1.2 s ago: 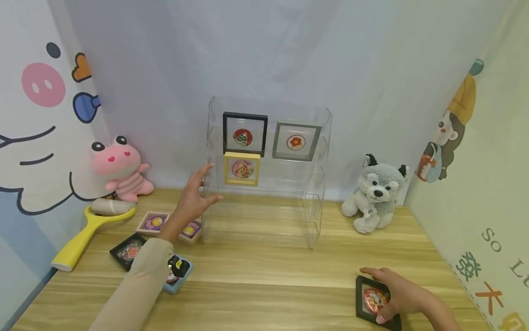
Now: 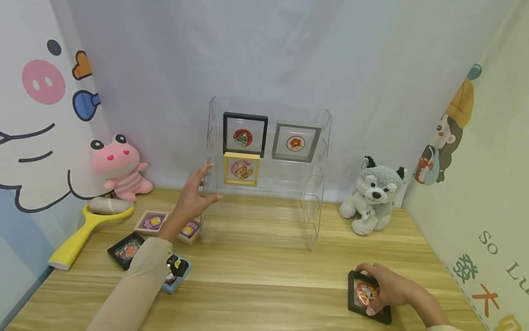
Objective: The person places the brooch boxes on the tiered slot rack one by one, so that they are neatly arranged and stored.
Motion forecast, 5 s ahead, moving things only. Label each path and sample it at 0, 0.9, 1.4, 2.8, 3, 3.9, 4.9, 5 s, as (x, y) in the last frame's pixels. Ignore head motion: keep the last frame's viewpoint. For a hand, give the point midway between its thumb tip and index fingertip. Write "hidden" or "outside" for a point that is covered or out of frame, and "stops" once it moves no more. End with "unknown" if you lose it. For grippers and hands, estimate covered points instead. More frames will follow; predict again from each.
black brooch box with orange-red badge: (369, 296) (355, 274) (352, 267) (331, 189) (323, 177) (292, 160) (291, 174) (291, 174)
right hand: (353, 280) (342, 265) (346, 260) (331, 183) (324, 170) (293, 153) (295, 162) (298, 160)

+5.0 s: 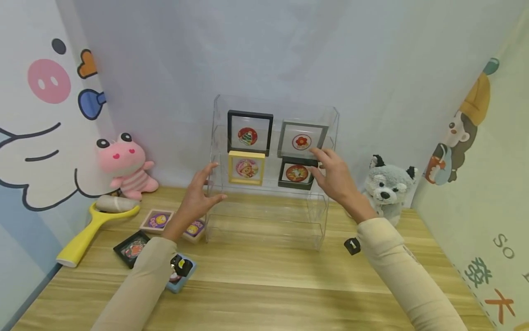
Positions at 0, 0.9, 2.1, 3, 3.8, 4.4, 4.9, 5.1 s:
peach brooch box with purple badge: (193, 227) (193, 227) (193, 227) (193, 229) (193, 229) (191, 223) (187, 223) (180, 218)
left hand: (221, 179) (221, 179) (199, 187) (200, 225) (198, 225) (196, 220) (188, 215) (181, 212)
right hand: (304, 159) (311, 209) (308, 212) stops

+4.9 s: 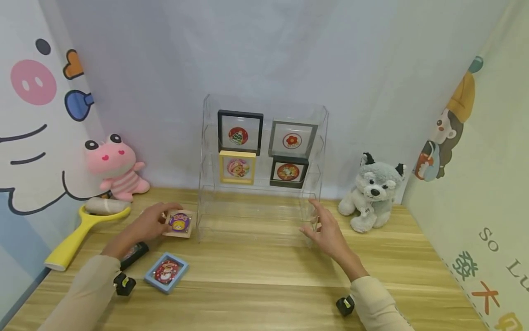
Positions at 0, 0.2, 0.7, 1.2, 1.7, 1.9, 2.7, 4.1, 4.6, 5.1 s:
peach brooch box with purple badge: (179, 223) (171, 219) (170, 200) (204, 191) (234, 190) (239, 194) (238, 196) stops
left hand: (180, 215) (173, 213) (167, 196) (201, 187) (231, 186) (238, 189) (238, 190) (232, 191) (195, 179) (166, 203)

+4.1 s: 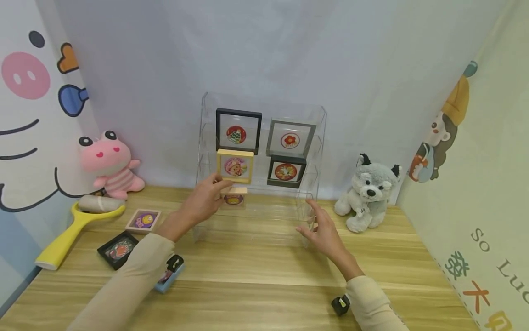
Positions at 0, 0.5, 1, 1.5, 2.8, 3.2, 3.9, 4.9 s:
peach brooch box with purple badge: (144, 220) (144, 220) (144, 220) (146, 218) (159, 216) (160, 216) (160, 215) (159, 197)
left hand: (229, 190) (192, 178) (161, 202) (154, 214) (162, 214) (163, 214) (162, 209) (158, 193)

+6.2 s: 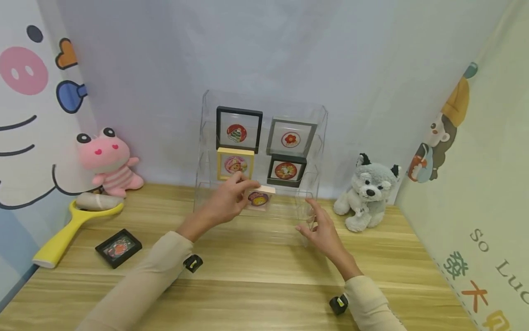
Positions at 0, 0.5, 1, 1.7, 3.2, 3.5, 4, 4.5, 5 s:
peach brooch box with purple badge: (260, 198) (275, 196) (283, 196) (283, 202) stops
left hand: (252, 192) (268, 192) (276, 191) (275, 194) (216, 208) (198, 225) (174, 247) (167, 260) (165, 261)

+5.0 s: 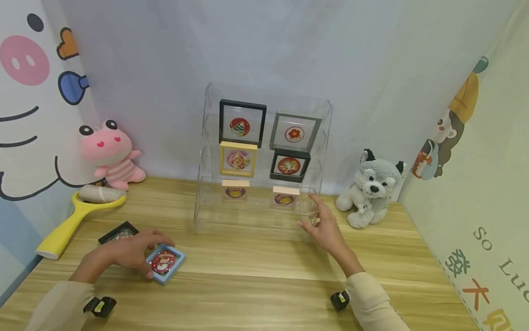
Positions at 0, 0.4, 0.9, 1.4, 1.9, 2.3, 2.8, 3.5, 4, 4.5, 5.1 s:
blue brooch box with red badge: (164, 263) (165, 262) (169, 256) (171, 246) (175, 243) (184, 243) (206, 232) (230, 216) stops
left hand: (167, 255) (167, 255) (173, 251) (175, 241) (177, 236) (185, 233) (204, 224) (229, 210) stops

